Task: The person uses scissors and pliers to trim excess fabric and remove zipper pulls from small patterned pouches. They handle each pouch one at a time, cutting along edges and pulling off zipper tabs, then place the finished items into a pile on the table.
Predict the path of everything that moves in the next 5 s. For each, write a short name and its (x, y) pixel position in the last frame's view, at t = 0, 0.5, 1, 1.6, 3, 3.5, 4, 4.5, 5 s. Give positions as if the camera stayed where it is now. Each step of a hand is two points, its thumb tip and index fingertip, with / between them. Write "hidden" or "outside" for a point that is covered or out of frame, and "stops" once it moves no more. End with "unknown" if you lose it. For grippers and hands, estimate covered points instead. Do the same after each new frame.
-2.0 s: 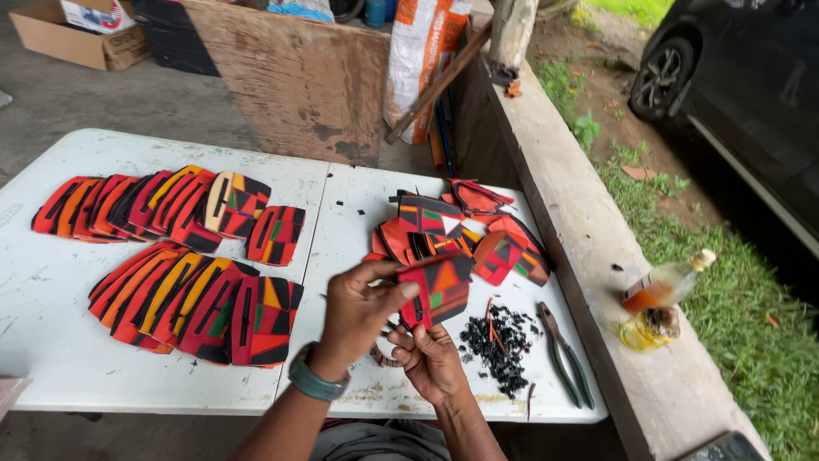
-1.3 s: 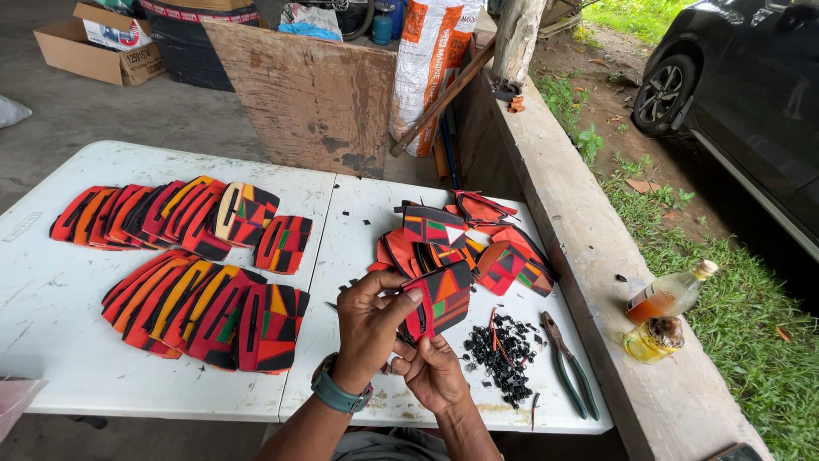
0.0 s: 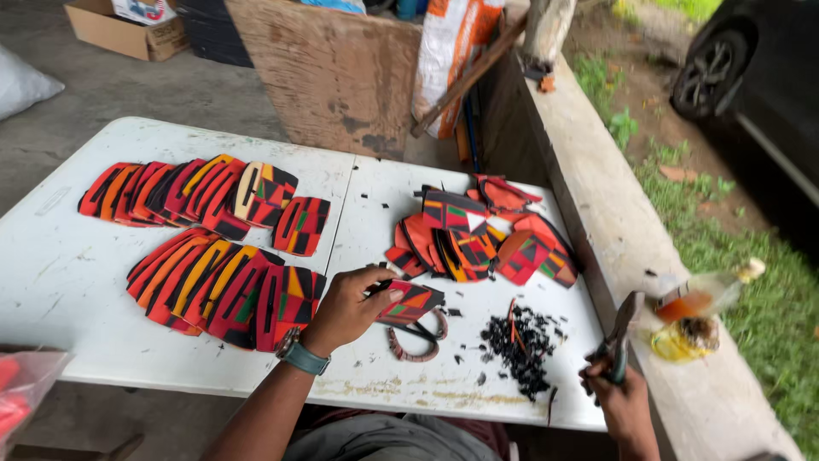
red-trimmed patterned pouch: (407, 301) (447, 311) (442, 314) (435, 339) (413, 250) (420, 260) (319, 302) (327, 293) (327, 293)
green-handled pliers: (621, 339) (501, 309) (502, 312) (492, 327) (448, 356) (452, 363) (573, 340) (586, 353) (587, 373)
scissors with wrapped handles: (409, 330) (409, 330) (409, 330) (409, 330) (409, 330) (409, 330) (409, 330) (409, 330) (412, 313)
chain of orange patterned pouch panels: (461, 243) (461, 243) (461, 243) (461, 243) (461, 243) (461, 243) (461, 243) (461, 243) (487, 230)
patterned pouch panel with white triangle: (454, 213) (454, 213) (454, 213) (454, 213) (454, 213) (454, 213) (454, 213) (454, 213) (475, 213)
left hand: (399, 296)/(394, 281) (433, 312)/(439, 291) (435, 312)/(441, 296) (431, 340)/(437, 317) (416, 290)/(402, 252) (417, 300)/(406, 263) (310, 294)/(288, 268) outside (478, 225)/(473, 187)
right hand: (591, 383)/(591, 370) (554, 336)/(537, 300) (560, 333)/(539, 302) (545, 341)/(529, 318) (464, 410)/(443, 384) (463, 417)/(454, 407) (574, 383)/(571, 369) (578, 380)/(598, 371) (409, 360)/(405, 335)

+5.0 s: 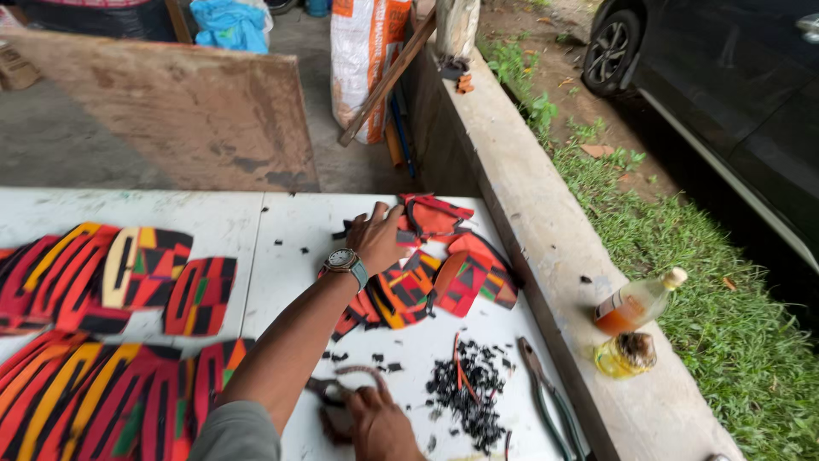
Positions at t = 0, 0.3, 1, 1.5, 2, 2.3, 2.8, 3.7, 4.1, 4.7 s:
scissors with wrapped handles: (335, 392) (355, 374) (403, 348) (412, 377) (378, 340) (457, 315) (477, 360) (328, 358) (277, 319) (250, 312)
yellow-trimmed patterned pouch: hidden hidden hidden hidden (482, 148) (426, 88) (346, 204) (338, 348) (308, 359) (278, 333)
chain of orange patterned pouch panels: (416, 262) (417, 247) (374, 267) (378, 258) (423, 143) (416, 232) (393, 262) (403, 282) stops
patterned pouch panel with white triangle: (403, 241) (401, 225) (268, 353) (245, 310) (362, 319) (484, 330) (476, 349) stops
left hand: (409, 253)/(397, 210) (402, 235)/(395, 223) (288, 323)/(296, 312) (372, 200)/(367, 186) (406, 5)/outside (425, 32)/(431, 21) (379, 157)/(377, 154) (309, 258)/(304, 251) (297, 268)/(289, 285) (267, 269)/(278, 258)
right hand: (355, 421)/(346, 392) (378, 403)/(367, 378) (394, 412)/(396, 391) (387, 402)/(384, 393) (360, 388)/(350, 382) (434, 338)/(425, 334) (430, 406)/(436, 383) (397, 325)/(387, 316) (326, 312)/(341, 301) (365, 338)/(334, 358)

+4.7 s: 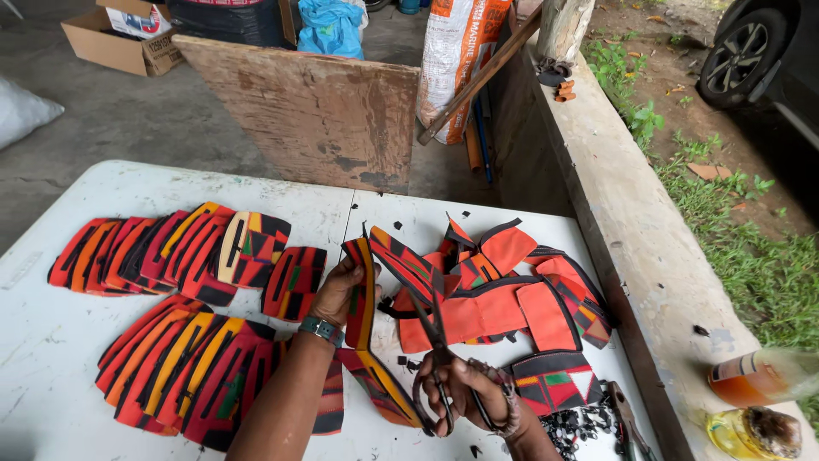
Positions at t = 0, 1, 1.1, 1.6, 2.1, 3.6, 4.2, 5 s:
scissors with wrapped handles: (442, 356) (460, 346) (471, 363) (531, 434) (554, 430) (460, 409) (457, 409) (472, 417)
yellow-trimmed patterned pouch: (365, 333) (361, 342) (359, 356) (389, 396) outside outside outside outside
left hand: (361, 268)/(371, 259) (362, 307)/(359, 287) (365, 318)/(358, 294) (352, 325)/(337, 290) (367, 399)/(372, 404) outside outside (410, 366)/(401, 367)
right hand: (460, 357)/(423, 370) (437, 364)/(463, 332) (456, 381)/(483, 352) outside/(508, 425) (527, 445)/(525, 434) (466, 438)/(482, 413) (461, 424)/(468, 401) (480, 442)/(487, 405)

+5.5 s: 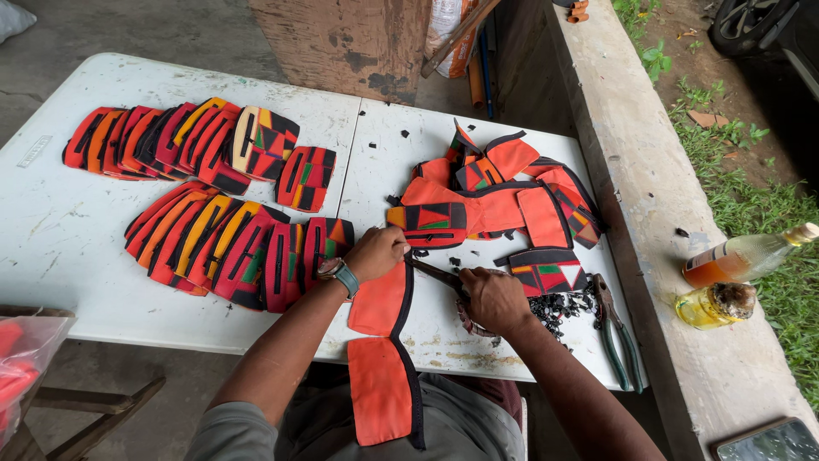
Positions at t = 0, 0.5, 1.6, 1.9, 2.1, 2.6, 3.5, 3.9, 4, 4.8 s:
scissors with wrapped handles: (458, 284) (493, 278) (499, 248) (503, 233) (493, 233) (484, 238) (482, 256) (480, 261) (479, 260) (498, 302)
yellow-trimmed patterned pouch: (383, 339) (384, 336) (437, 232) (441, 223) (440, 215) (444, 220) (448, 241) (444, 244) (443, 243) (413, 299)
left hand: (407, 244)/(400, 249) (335, 387)/(387, 368) (408, 216)/(416, 210) (421, 243)/(420, 197) (425, 241)/(415, 192) (425, 247)/(414, 191) (433, 223)/(431, 218) (426, 220)/(429, 216) (424, 218)/(428, 215) (456, 267)/(470, 241)
right hand: (468, 290)/(470, 280) (478, 286)/(485, 274) (466, 273)/(476, 260) (470, 259)/(485, 245) (461, 257)/(478, 251) (446, 267)/(463, 254) (435, 277)/(453, 243) (436, 279)/(451, 250) (436, 279)/(450, 252) (473, 311)/(489, 309)

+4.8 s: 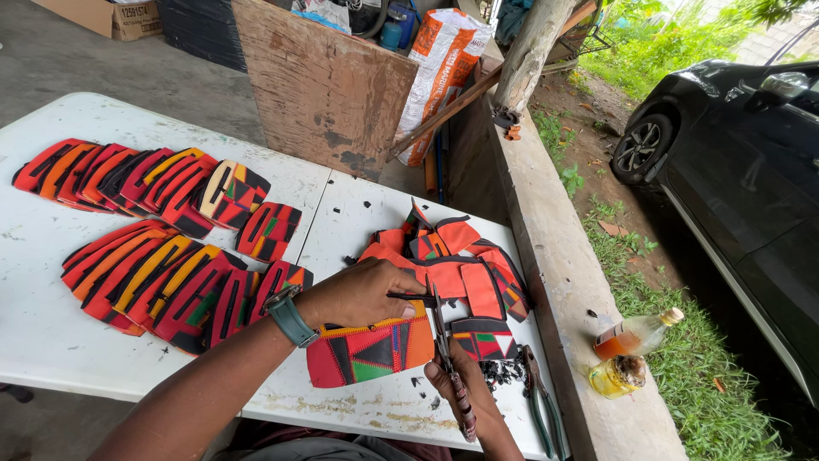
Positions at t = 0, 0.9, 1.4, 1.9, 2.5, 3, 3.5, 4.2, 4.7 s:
scissors with wrapped handles: (445, 359) (466, 347) (483, 333) (498, 353) (492, 343) (486, 348) (406, 313) (425, 313) (425, 313)
yellow-trimmed patterned pouch: (371, 346) (373, 352) (379, 355) (382, 285) (374, 281) (377, 282) (315, 360) (327, 394) (340, 404)
left hand: (412, 318)/(425, 297) (390, 334)/(396, 318) (398, 335)/(404, 320) (386, 319)/(396, 310) (384, 313)/(392, 305) (385, 314)/(396, 304) (350, 376)/(364, 351) (352, 361)/(355, 351) (362, 382)/(360, 377)
right hand: (423, 365)/(437, 366) (468, 359)/(485, 341) (485, 359)/(499, 346) (504, 385)/(517, 353) (501, 373)/(511, 347) (494, 378)/(506, 357) (391, 342)/(394, 328) (456, 375)/(460, 370) (465, 359)/(470, 353)

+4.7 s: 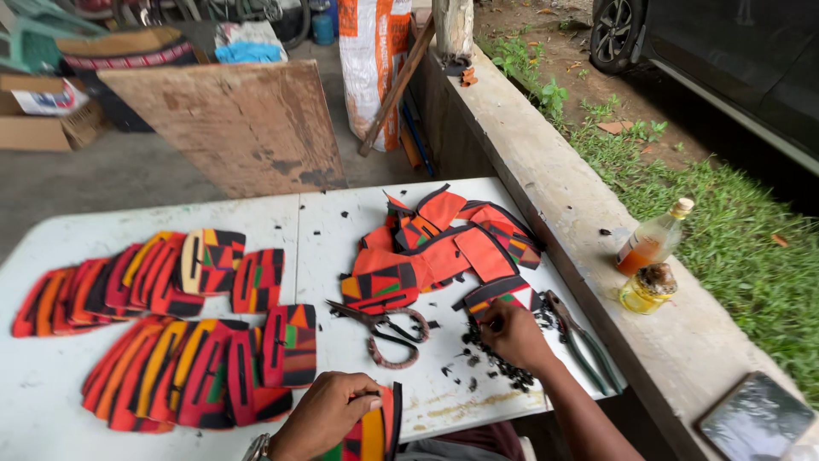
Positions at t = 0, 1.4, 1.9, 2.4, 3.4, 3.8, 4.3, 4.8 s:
yellow-trimmed patterned pouch: (365, 429) (362, 375) (366, 377) (343, 311) (420, 450) (416, 452) (414, 443) (418, 456)
left hand: (379, 399)/(377, 393) (381, 317)/(377, 316) (383, 320)/(378, 317) (251, 265)/(252, 256) (401, 401)/(406, 401) (404, 405)/(408, 405) (406, 400)/(409, 398) (402, 402)/(408, 395)
right hand: (483, 331)/(486, 323) (397, 315)/(398, 305) (395, 322)/(391, 314) (418, 349)/(418, 339) (423, 411)/(408, 366) (422, 413)/(402, 371) (427, 399)/(416, 376) (427, 401)/(415, 376)

